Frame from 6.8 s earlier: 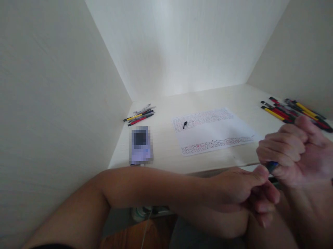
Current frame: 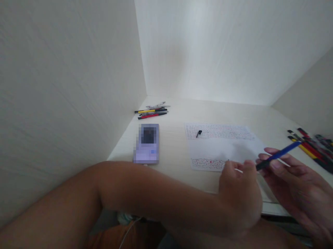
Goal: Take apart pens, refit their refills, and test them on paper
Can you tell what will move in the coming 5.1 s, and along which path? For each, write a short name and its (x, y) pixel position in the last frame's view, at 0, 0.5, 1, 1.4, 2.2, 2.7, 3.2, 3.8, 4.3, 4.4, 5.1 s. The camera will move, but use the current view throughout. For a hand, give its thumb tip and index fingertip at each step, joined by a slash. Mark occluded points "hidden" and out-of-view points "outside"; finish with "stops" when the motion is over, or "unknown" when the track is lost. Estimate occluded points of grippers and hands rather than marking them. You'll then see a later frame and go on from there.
blue pen barrel: (285, 151) (276, 105) (271, 107) (275, 109) (260, 115) (259, 116) (247, 116) (228, 118) (247, 121) (251, 120) (260, 117)
black pen grip section: (263, 165) (236, 119) (231, 119) (229, 120) (221, 123) (221, 122) (197, 126) (190, 128) (202, 120) (204, 121) (193, 129)
thin pen ink refill: hidden hidden hidden hidden hidden hidden (210, 124) (201, 129) (215, 122) (217, 121) (223, 120)
right hand: (264, 161)/(265, 151) (244, 115)/(248, 110) (241, 115)/(239, 112) (239, 117)/(238, 113) (231, 121)/(230, 117) (231, 121)/(227, 119) (223, 121)/(222, 121) (215, 124)/(215, 128) (224, 121)/(221, 118) (226, 120)/(224, 116) (232, 113)/(235, 110)

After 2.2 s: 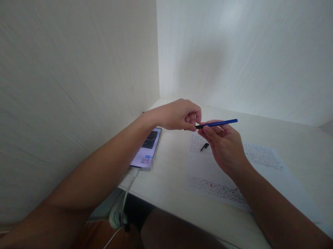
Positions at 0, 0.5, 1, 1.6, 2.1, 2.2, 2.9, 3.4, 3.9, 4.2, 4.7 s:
blue pen barrel: (221, 123) (219, 124) (221, 125) (215, 127) (221, 130) (224, 129) (235, 127) (206, 131) (199, 138) (196, 142) (186, 133)
black pen grip section: (197, 127) (196, 126) (183, 129) (180, 130) (188, 123) (190, 125) (180, 131) (174, 135) (174, 135) (174, 135) hidden
thin pen ink refill: hidden hidden (194, 129) (189, 133) (199, 127) (200, 127) (207, 127) (196, 120) (197, 120) (196, 118) (205, 123)
left hand: (195, 130)/(197, 125) (198, 133)/(197, 126) (177, 130)/(188, 132) (175, 131)/(184, 132) (182, 125)/(194, 126) (186, 126)/(196, 127) (188, 134)/(187, 130) (186, 124)/(178, 127) (188, 124)/(182, 126) (187, 123)/(181, 125) (191, 129)/(186, 133)
right hand: (203, 127)/(206, 124) (201, 127)/(203, 124) (203, 127)/(206, 128) (205, 131)/(205, 135) (205, 128)/(207, 125) (207, 127)/(210, 124) (217, 121)/(223, 119) (214, 132)/(209, 123) (208, 138)/(204, 134) (203, 142)/(200, 138) (192, 124)/(191, 128)

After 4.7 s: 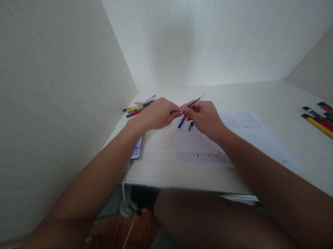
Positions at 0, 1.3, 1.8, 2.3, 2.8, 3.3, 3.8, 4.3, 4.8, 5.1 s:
thin pen ink refill: (193, 102) (230, 141) (229, 140) (229, 141) (235, 135) (210, 115) stops
left hand: (181, 113)/(177, 119) (169, 132)/(164, 131) (168, 132)/(165, 130) (168, 132)/(164, 130) (172, 139)/(165, 133) stops
right hand: (181, 107)/(181, 112) (216, 149)/(216, 149) (215, 149)/(215, 150) (215, 149)/(215, 150) (217, 137)/(222, 138) (199, 123)/(199, 123) stops

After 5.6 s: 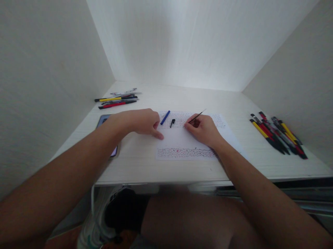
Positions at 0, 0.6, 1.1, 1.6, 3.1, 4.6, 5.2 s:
left hand: (161, 139)/(152, 133) (161, 139)/(152, 133) (161, 138)/(151, 133) (156, 135)/(151, 133) (167, 125)/(166, 128) (118, 50)/(123, 67) (141, 114)/(144, 109)
right hand: (186, 125)/(187, 126) (187, 124)/(187, 126) (187, 124)/(188, 126) (188, 123)/(189, 124) (179, 121)/(179, 124) (180, 121)/(209, 98) (184, 118)/(204, 100)

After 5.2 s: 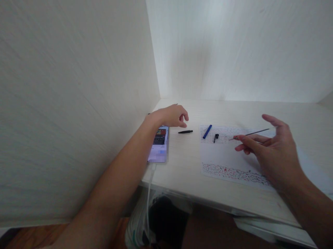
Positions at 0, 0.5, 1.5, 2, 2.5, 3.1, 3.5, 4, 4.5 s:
black pen grip section: (186, 131) (188, 132) (254, 149) (254, 152) (257, 155) (262, 154) (261, 155) (258, 154) (261, 148)
thin pen ink refill: (252, 133) (251, 134) (286, 135) (288, 138) (289, 140) (275, 144) (272, 141) (266, 139) (269, 134)
left hand: (185, 127)/(187, 122) (185, 135)/(188, 132) (251, 156)/(253, 155) (252, 158)/(253, 157) (252, 160)/(256, 160) (263, 161)/(260, 156) (267, 170)/(256, 158) (262, 166)/(262, 164) (265, 157)/(263, 151)
right hand: (236, 136)/(260, 117) (237, 135)/(254, 120) (274, 133)/(305, 116) (274, 139)/(295, 118) (275, 143)/(291, 118) (266, 139)/(265, 127) (262, 139)/(265, 127) (255, 138)/(256, 128) (244, 129)/(243, 128)

